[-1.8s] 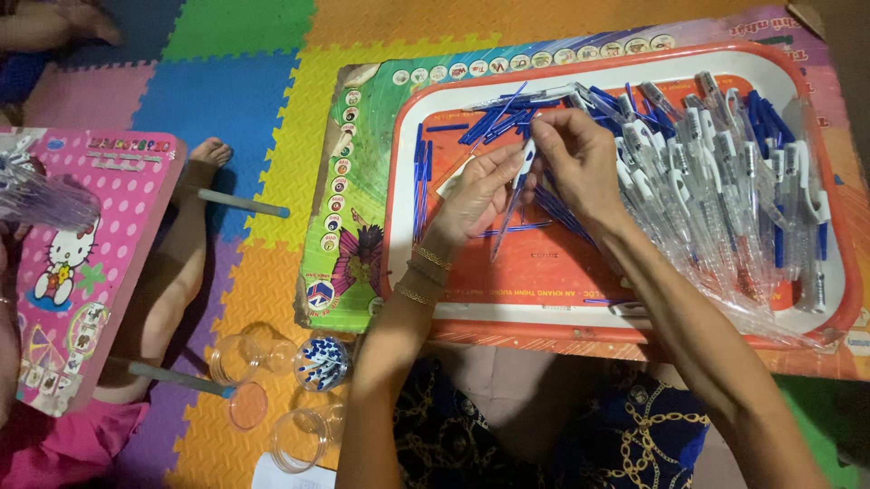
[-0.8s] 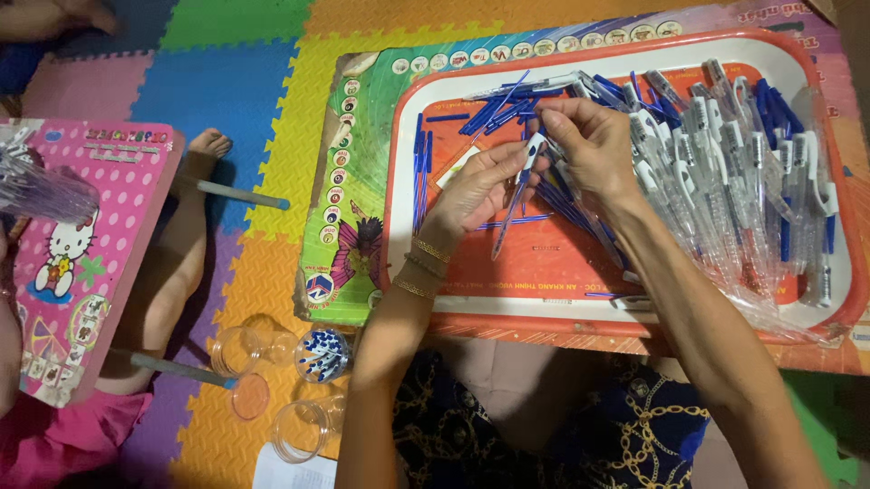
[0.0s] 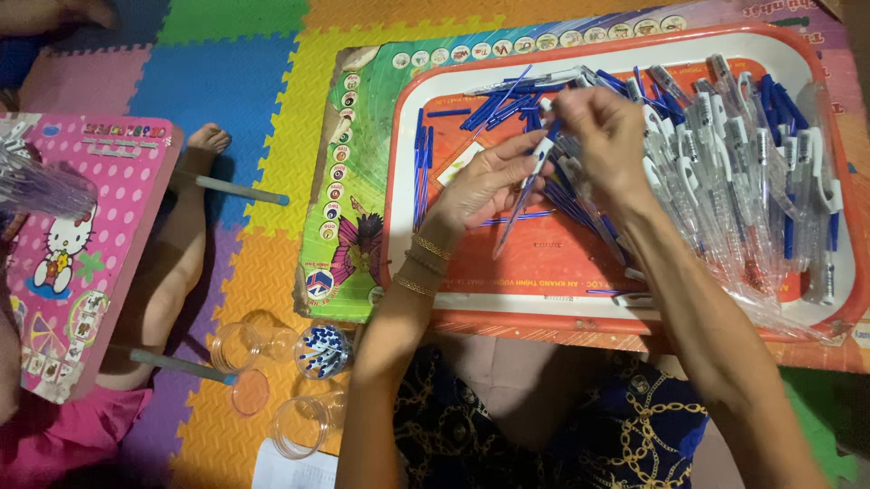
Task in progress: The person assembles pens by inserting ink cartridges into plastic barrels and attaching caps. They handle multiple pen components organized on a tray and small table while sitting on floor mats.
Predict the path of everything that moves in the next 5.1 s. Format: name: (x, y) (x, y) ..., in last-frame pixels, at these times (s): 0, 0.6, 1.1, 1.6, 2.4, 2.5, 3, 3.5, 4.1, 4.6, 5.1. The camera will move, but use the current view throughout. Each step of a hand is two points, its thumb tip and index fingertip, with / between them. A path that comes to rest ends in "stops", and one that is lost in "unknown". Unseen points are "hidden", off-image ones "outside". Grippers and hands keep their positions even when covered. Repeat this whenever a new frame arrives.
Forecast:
blue ink refill: (533, 174) (530, 181) (512, 186) (518, 190) (511, 190) (511, 190) (538, 172) (546, 165) (543, 173) (534, 181) (538, 173)
left hand: (533, 167)/(546, 135) (534, 165)/(548, 143) (521, 145)/(529, 131) (529, 151)/(542, 141) (525, 147)/(530, 141) (526, 147)/(533, 138) (536, 170)/(548, 140) stops
right hand: (562, 95)/(551, 107) (548, 99)/(559, 106) (528, 119)/(525, 139) (537, 111)/(540, 114) (529, 124)/(537, 135) (531, 120)/(540, 120) (566, 89)/(567, 108) (577, 78)/(586, 99) (561, 89)/(583, 99) (550, 100)/(563, 106) (566, 87)/(578, 97)

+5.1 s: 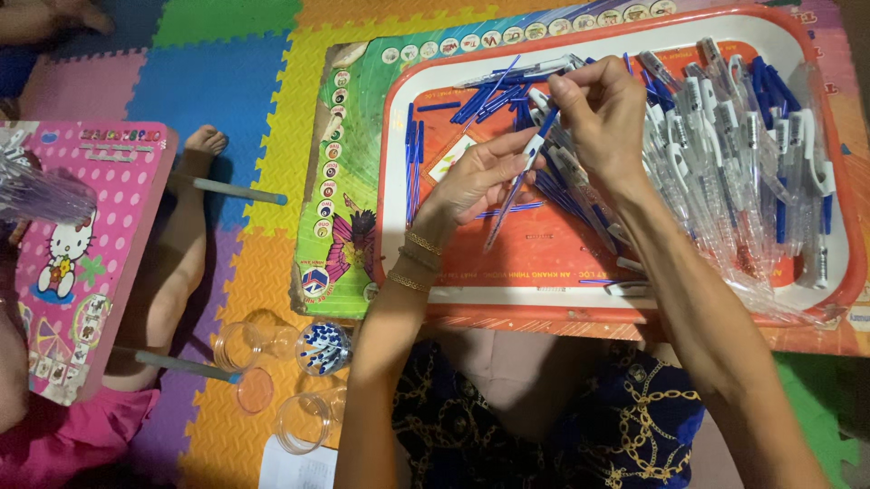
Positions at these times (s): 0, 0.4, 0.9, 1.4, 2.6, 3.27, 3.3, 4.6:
blue ink refill: (527, 164) (516, 180) (506, 179) (513, 184) (509, 183) stops
left hand: (526, 163)/(540, 131) (524, 160)/(535, 127) (512, 142)/(523, 120) (519, 151)/(534, 130) (516, 151)/(532, 133) (517, 153)/(532, 133) (517, 153)/(531, 133) (513, 145)/(526, 129)
right hand: (552, 76)/(565, 86) (534, 92)/(543, 97) (521, 104)/(523, 115) (527, 102)/(531, 111) (524, 103)/(544, 88) (519, 112)/(527, 105) (518, 112)/(523, 110) (529, 105)/(528, 106)

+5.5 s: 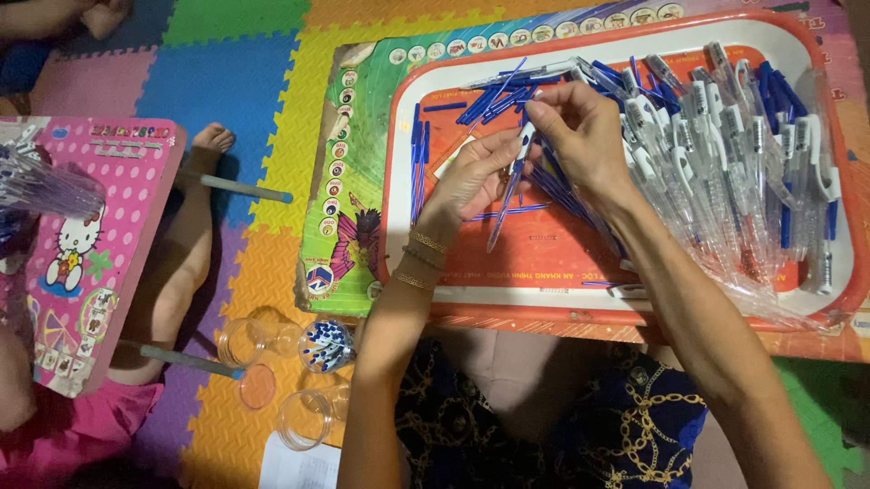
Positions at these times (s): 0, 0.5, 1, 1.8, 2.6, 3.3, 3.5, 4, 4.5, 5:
blue ink refill: (511, 183) (506, 181) (530, 165) (529, 169) (525, 179) (529, 175) (522, 186) (506, 189) stops
right hand: (528, 105)/(535, 103) (518, 112)/(519, 104) (554, 80)/(545, 99) (550, 82)/(556, 92) (539, 91)/(551, 89) (550, 85)/(566, 93) (536, 97)/(555, 111) (522, 119)/(535, 135) (529, 103)/(539, 97) (531, 105)/(531, 102)

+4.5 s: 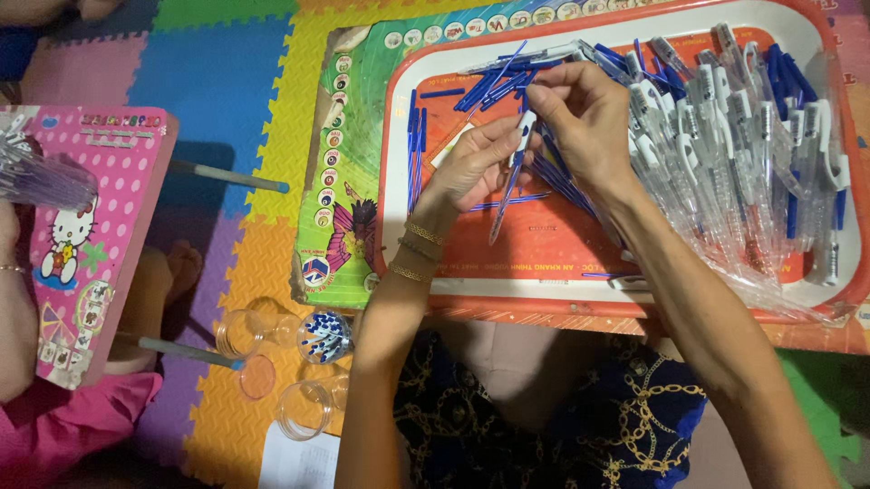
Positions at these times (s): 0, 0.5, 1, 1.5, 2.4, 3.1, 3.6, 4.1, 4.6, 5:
clear pen barrel with white clip: (511, 178) (509, 177) (510, 179) (510, 181) (508, 175) (498, 155) (502, 161) (499, 168) (493, 166) (492, 171)
blue ink refill: (513, 175) (510, 174) (512, 177) (511, 179) (509, 173) (498, 158) (502, 165) (499, 170) (498, 159) (505, 152)
left hand: (520, 140)/(537, 123) (520, 138)/(536, 125) (520, 140)/(535, 130) (521, 141)/(535, 128) (519, 134)/(533, 120) (496, 117)/(496, 80) (494, 112)/(496, 81) (507, 121)/(506, 81) (513, 133)/(526, 113) (514, 136)/(531, 108)
right hand: (530, 87)/(540, 81) (531, 89)/(532, 86) (530, 95)/(529, 91) (522, 95)/(539, 116) (524, 94)/(536, 79) (515, 105)/(521, 80) (533, 89)/(533, 86) (528, 95)/(529, 80) (535, 87)/(534, 89) (546, 74)/(549, 80)

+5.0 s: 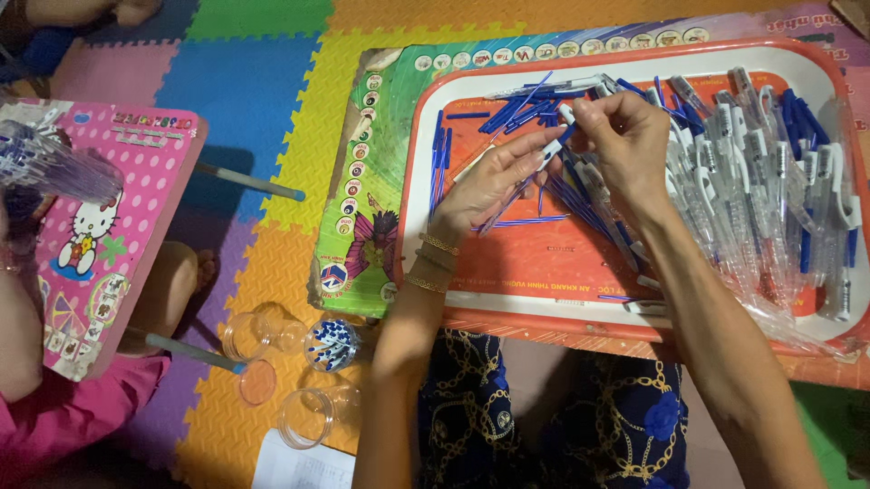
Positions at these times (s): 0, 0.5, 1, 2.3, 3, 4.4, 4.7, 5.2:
clear pen barrel with white clip: (519, 187) (514, 186) (514, 186) (513, 187) (521, 183) (539, 195) (543, 200) (546, 213)
blue ink refill: (533, 171) (532, 168) (526, 173) (533, 167) (540, 164) (539, 196) (544, 201) (570, 182)
left hand: (543, 156)/(560, 130) (536, 153)/(555, 133) (535, 155)/(554, 136) (535, 152)/(552, 141) (544, 158)/(563, 138) (554, 168)/(564, 137) (556, 171)/(567, 145) (569, 192)/(579, 162)
right hand: (578, 99)/(580, 106) (578, 102)/(578, 112) (574, 108)/(578, 106) (583, 106)/(573, 105) (587, 102)/(581, 111) (577, 133)/(570, 130) (577, 135)/(564, 126) (613, 109)/(619, 108)

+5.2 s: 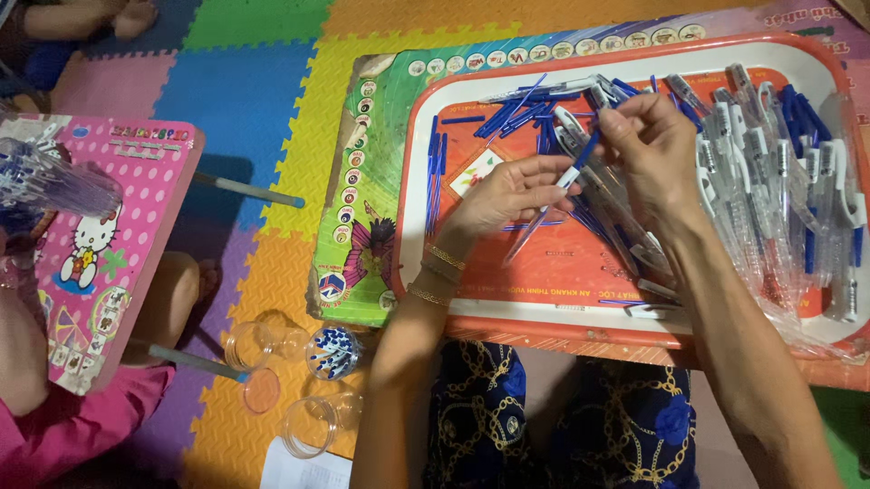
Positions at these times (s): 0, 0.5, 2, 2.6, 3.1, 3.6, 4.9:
blue ink refill: (564, 185) (564, 181) (554, 189) (544, 202) (533, 209) stops
left hand: (563, 195)/(572, 164) (554, 191)/(574, 161) (552, 188)/(569, 165) (553, 186)/(568, 158) (551, 177)/(560, 155) (552, 171)/(564, 153) (549, 172)/(557, 143)
right hand: (605, 110)/(611, 109) (609, 108)/(613, 110) (593, 124)/(599, 123) (580, 128)/(588, 136) (569, 140)/(570, 158) (569, 134)/(566, 137) (558, 137)/(556, 137)

